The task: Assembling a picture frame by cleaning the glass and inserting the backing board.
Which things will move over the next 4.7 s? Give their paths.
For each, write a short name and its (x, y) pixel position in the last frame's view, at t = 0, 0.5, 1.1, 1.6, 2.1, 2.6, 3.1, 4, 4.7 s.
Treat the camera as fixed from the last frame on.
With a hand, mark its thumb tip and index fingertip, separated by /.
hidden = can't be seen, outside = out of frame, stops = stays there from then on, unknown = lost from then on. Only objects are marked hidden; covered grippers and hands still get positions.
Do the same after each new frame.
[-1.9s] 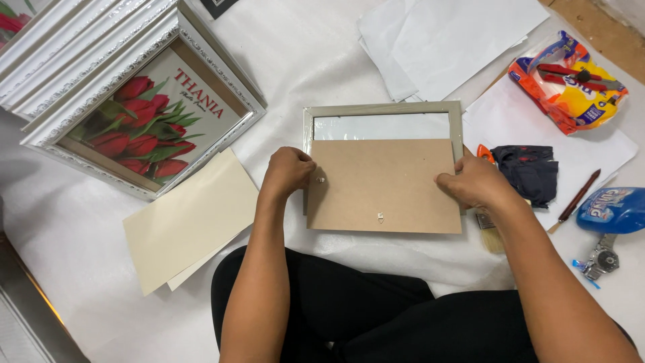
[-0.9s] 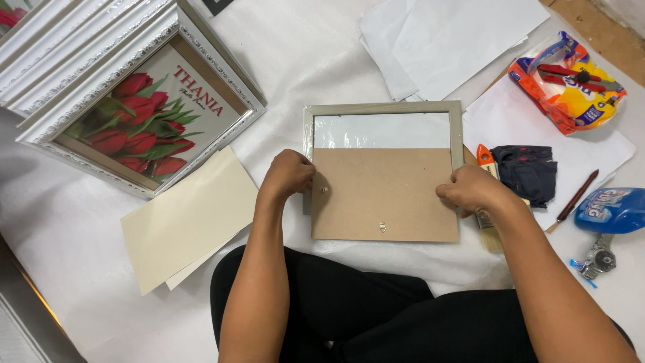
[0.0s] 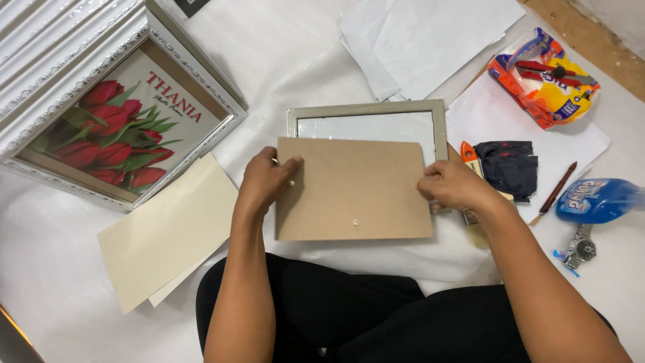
brown backing board: (352, 189) (341, 159) (355, 167) (362, 158) (367, 158) stops
left hand: (300, 160)/(286, 163) (280, 132)/(277, 133) (298, 139)/(295, 141) (299, 144)/(293, 137) (298, 147)/(289, 137) (299, 146)/(291, 135) (299, 144)/(289, 133) (291, 169)/(286, 146) (298, 157)/(294, 166)
right hand: (417, 188)/(428, 178) (428, 154)/(448, 148) (428, 158)/(446, 153) (432, 170)/(446, 150) (436, 169)/(448, 149) (434, 170)/(448, 151) (431, 169)/(449, 150) (404, 207)/(383, 163) (402, 212)/(388, 158)

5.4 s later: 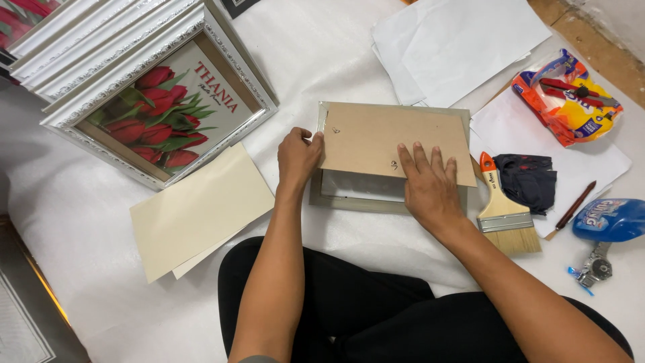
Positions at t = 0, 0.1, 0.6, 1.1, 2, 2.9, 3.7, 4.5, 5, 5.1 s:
brown backing board: (394, 142) (394, 141) (412, 137) (399, 153) (397, 159) (395, 156) (394, 154) stops
left hand: (319, 136)/(309, 140) (313, 131)/(308, 139) (324, 153)/(312, 155) (320, 146)/(315, 150) (322, 148)/(320, 147) (365, 196)/(379, 159) (398, 202)/(415, 174) (409, 198)/(418, 172) stops
right hand: (414, 180)/(401, 146) (418, 174)/(399, 150) (448, 171)/(421, 144) (423, 185)/(397, 160) (416, 199)/(395, 172) (419, 199)/(396, 175) (434, 207)/(452, 164) (450, 185)/(471, 160) (440, 221)/(434, 202) (442, 226)/(434, 202)

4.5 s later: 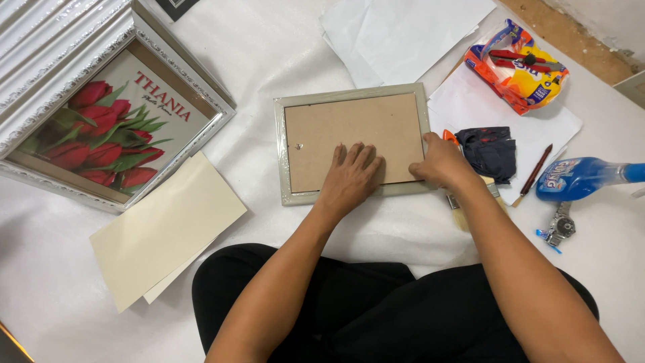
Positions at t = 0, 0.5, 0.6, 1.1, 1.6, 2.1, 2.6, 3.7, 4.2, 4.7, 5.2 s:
brown backing board: (354, 142) (354, 140) (353, 139) (353, 140) (352, 140) (354, 142) (351, 142) (351, 154) stops
silver-grey picture frame: (354, 143) (353, 142) (353, 142) (353, 142) (353, 142) (353, 142) (353, 142) (352, 155) (348, 158) stops
left hand: (375, 185)/(380, 159) (375, 183)/(380, 160) (374, 182)/(380, 160) (375, 181)/(380, 159) (373, 182)/(380, 160) (365, 153)/(352, 128) (294, 158)/(280, 150) (296, 145)/(265, 145) (385, 202)/(393, 163) stops
right hand: (411, 167)/(428, 140) (406, 204)/(399, 187) (409, 208)/(399, 186) (407, 215)/(398, 182) (415, 193)/(412, 185) (412, 155)/(423, 132) (411, 162)/(419, 136) (428, 154)/(421, 147) (423, 155)/(423, 150) (413, 151)/(425, 150) (414, 151)/(421, 150)

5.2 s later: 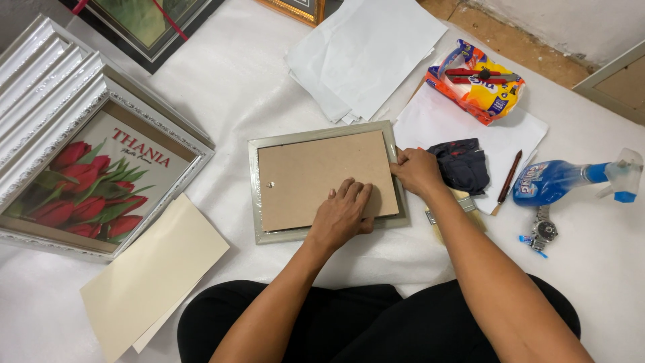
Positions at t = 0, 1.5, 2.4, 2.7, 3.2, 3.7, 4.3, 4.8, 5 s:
brown backing board: (326, 179) (326, 179) (271, 149) (276, 156) (297, 168) (313, 176) (324, 181) stops
left hand: (369, 220)/(368, 186) (245, 196)/(242, 189) (187, 155)/(205, 165) (196, 158)/(211, 168) (228, 160)/(239, 171) (249, 169)/(259, 179) (255, 193)/(257, 189) (262, 194)/(264, 187) (273, 190)/(269, 170)
right hand: (391, 168)/(398, 167) (379, 169)/(387, 173) (363, 194)/(366, 195) (378, 199)/(367, 175) (388, 155)/(388, 141) (376, 177)/(393, 150) (374, 185)/(391, 150) (374, 185)/(390, 150) (372, 184)/(382, 144)

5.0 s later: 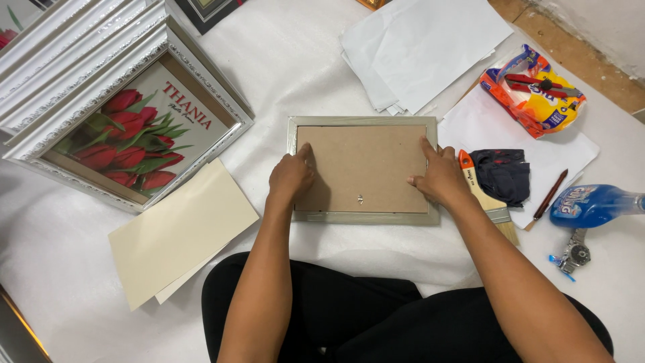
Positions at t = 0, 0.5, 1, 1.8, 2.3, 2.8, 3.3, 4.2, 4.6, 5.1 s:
left hand: (309, 169)/(306, 149) (309, 163)/(288, 145) (324, 164)/(293, 135) (331, 175)/(292, 138) (326, 176)/(292, 142) (310, 220)/(301, 200) (321, 208)/(324, 198) (326, 207)/(321, 202) (304, 184)/(293, 162) (307, 183)/(301, 163)
right hand: (409, 179)/(425, 140) (407, 177)/(426, 140) (402, 180)/(428, 136) (398, 166)/(404, 135) (421, 197)/(421, 164) (450, 190)/(449, 181) (407, 218)/(407, 206) (398, 206)/(401, 208) (428, 187)/(432, 165) (426, 192)/(429, 166)

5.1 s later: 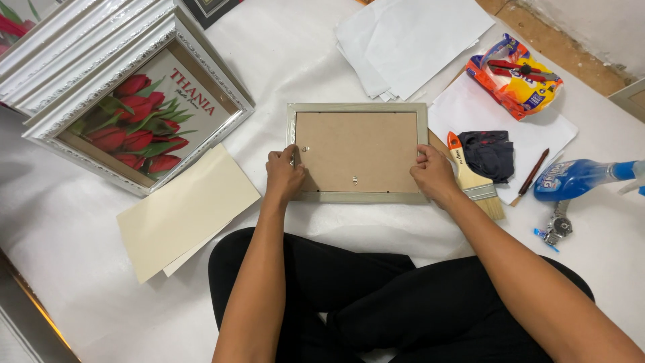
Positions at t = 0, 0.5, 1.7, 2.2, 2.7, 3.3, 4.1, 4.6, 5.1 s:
paintbrush with orange-tipped handle: (471, 178) (471, 178) (471, 178) (471, 178) (470, 185) (458, 157) (387, 176) (444, 147) (425, 108)
left hand: (301, 166)/(295, 148) (315, 169)/(294, 150) (315, 180)/(287, 146) (307, 170)/(287, 142) (304, 169)/(286, 154) (295, 175)/(284, 176) (299, 173)/(285, 171) stops
right hand: (414, 174)/(416, 151) (412, 173)/(418, 150) (329, 144)/(322, 112) (328, 140)/(320, 116) (455, 190)/(481, 169) (454, 180)/(465, 160) (389, 186)/(386, 172) (443, 152)/(439, 138) (423, 112)/(425, 95)

